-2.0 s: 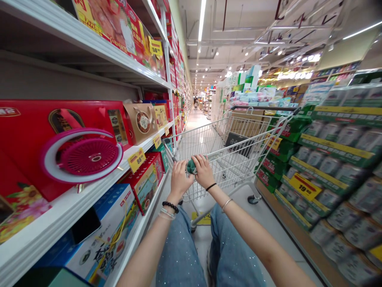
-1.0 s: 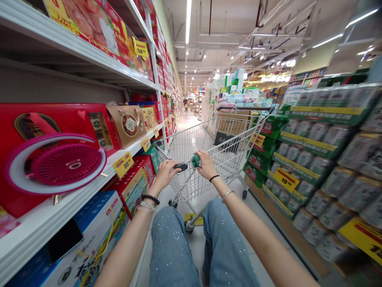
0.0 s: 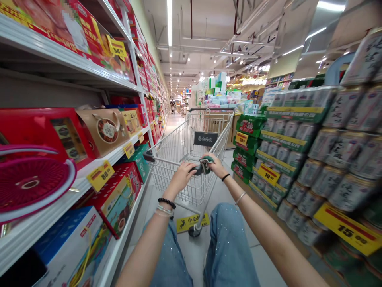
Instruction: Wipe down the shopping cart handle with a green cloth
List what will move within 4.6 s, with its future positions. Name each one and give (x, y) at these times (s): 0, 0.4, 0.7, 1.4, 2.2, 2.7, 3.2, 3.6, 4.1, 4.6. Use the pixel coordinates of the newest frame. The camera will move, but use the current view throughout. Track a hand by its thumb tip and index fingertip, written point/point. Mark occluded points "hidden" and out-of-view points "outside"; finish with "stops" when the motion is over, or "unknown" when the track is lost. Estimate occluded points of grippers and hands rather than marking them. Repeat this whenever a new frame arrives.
green cloth: (206, 163) (207, 164) (190, 179) (219, 163) (221, 172) (205, 191) (202, 195) (203, 197) (216, 199) (215, 210)
metal wire shopping cart: (196, 153) (194, 154) (193, 155) (192, 157) (190, 158) (185, 166) stops
left hand: (194, 171)/(196, 168) (188, 168)/(188, 167) (192, 168)/(196, 168) (174, 165)/(171, 167) (189, 171)/(189, 166) (205, 192)/(203, 180) (189, 183)/(186, 185) (196, 187)/(195, 190) (212, 204)/(214, 194) (213, 198)/(209, 197)
right hand: (207, 164)/(201, 160) (205, 165)/(202, 162) (190, 184)/(188, 175) (217, 166)/(217, 159) (227, 160)/(220, 161) (210, 178)/(205, 178) (212, 185)/(205, 186) (207, 201)/(215, 184) (216, 198)/(216, 193) unknown

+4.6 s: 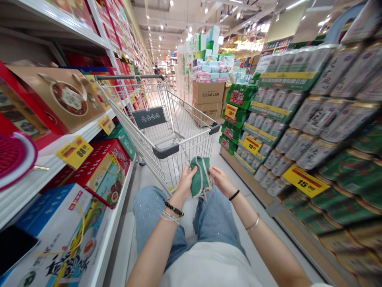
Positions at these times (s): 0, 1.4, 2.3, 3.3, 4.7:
green cloth: (201, 176) (207, 186) (210, 194) (205, 183) (206, 178)
left hand: (199, 167)/(196, 166) (191, 177)/(191, 173) (208, 183)/(209, 184) (186, 191)/(188, 195) (206, 177)/(205, 175)

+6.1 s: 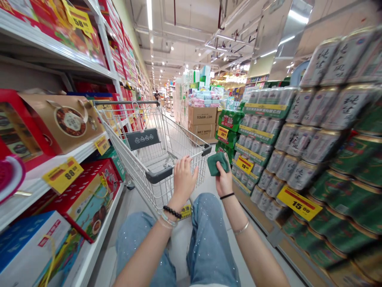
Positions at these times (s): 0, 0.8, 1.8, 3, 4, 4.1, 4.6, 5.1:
green cloth: (217, 163) (204, 152) (198, 154) (173, 155) (193, 153) (187, 154) (169, 157) (150, 159)
metal wire shopping cart: (157, 153) (157, 153) (160, 151) (165, 149) stops
left hand: (197, 167)/(194, 161) (192, 167)/(186, 164) (177, 164)/(175, 163) (143, 158)/(142, 163) (138, 171)/(132, 159) (138, 174)/(132, 159) (133, 178)/(132, 161) (135, 178)/(131, 161)
right hand: (217, 162)/(219, 157) (210, 159)/(203, 146) (204, 162)/(198, 149) (179, 159)/(170, 151) (194, 159)/(190, 148) (188, 160)/(184, 150) (173, 165)/(164, 154) (155, 164)/(146, 153)

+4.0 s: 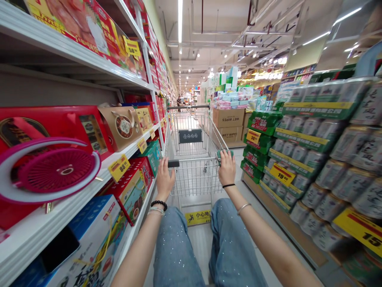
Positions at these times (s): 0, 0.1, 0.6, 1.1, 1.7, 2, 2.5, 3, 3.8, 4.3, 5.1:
green cloth: (223, 155) (217, 156) (199, 158) (182, 159) (171, 161) (182, 159) (203, 157) (210, 157) (225, 155) (204, 158) (211, 172)
left hand: (172, 169)/(168, 158) (172, 171)/(167, 158) (168, 174)/(168, 159) (170, 175)/(167, 159) (166, 176)/(164, 160) (164, 175)/(164, 159) (180, 172)/(182, 158) (178, 174)/(180, 159) (179, 174)/(179, 159) (180, 175)/(180, 159) (195, 184)/(196, 169)
right hand: (224, 162)/(219, 151) (217, 163)/(213, 152) (203, 166)/(195, 155) (186, 163)/(179, 152) (178, 166)/(166, 159) (188, 168)/(175, 160) (205, 165)/(197, 153) (218, 164)/(205, 154) (228, 167)/(223, 152) (208, 167)/(200, 156) (214, 181)/(205, 170)

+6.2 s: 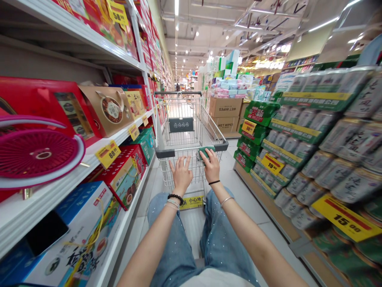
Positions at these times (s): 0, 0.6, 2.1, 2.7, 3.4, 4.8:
green cloth: (206, 151) (210, 158) (210, 155) (199, 152) (189, 160) (167, 159)
left hand: (187, 170)/(190, 157) (187, 170)/(189, 157) (185, 168)/(190, 157) (185, 169)/(189, 158) (167, 167)/(164, 150) (153, 159)/(163, 152)
right hand: (209, 164)/(200, 154) (217, 166)/(207, 156) (213, 165)/(204, 156) (202, 162)/(193, 154) (191, 168)/(182, 159) (164, 171)/(156, 165)

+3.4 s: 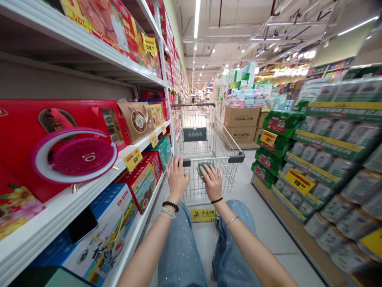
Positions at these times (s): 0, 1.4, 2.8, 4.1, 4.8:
green cloth: (205, 168) (184, 165) (202, 168) (227, 165) (232, 163)
left hand: (183, 173)/(182, 157) (172, 165)/(181, 159) (181, 175)/(180, 158) (201, 173)/(205, 156) (197, 178)/(199, 163)
right hand: (207, 176)/(198, 167) (180, 177)/(173, 171) (206, 177)/(195, 170) (231, 175)/(221, 165) (235, 174)/(226, 165)

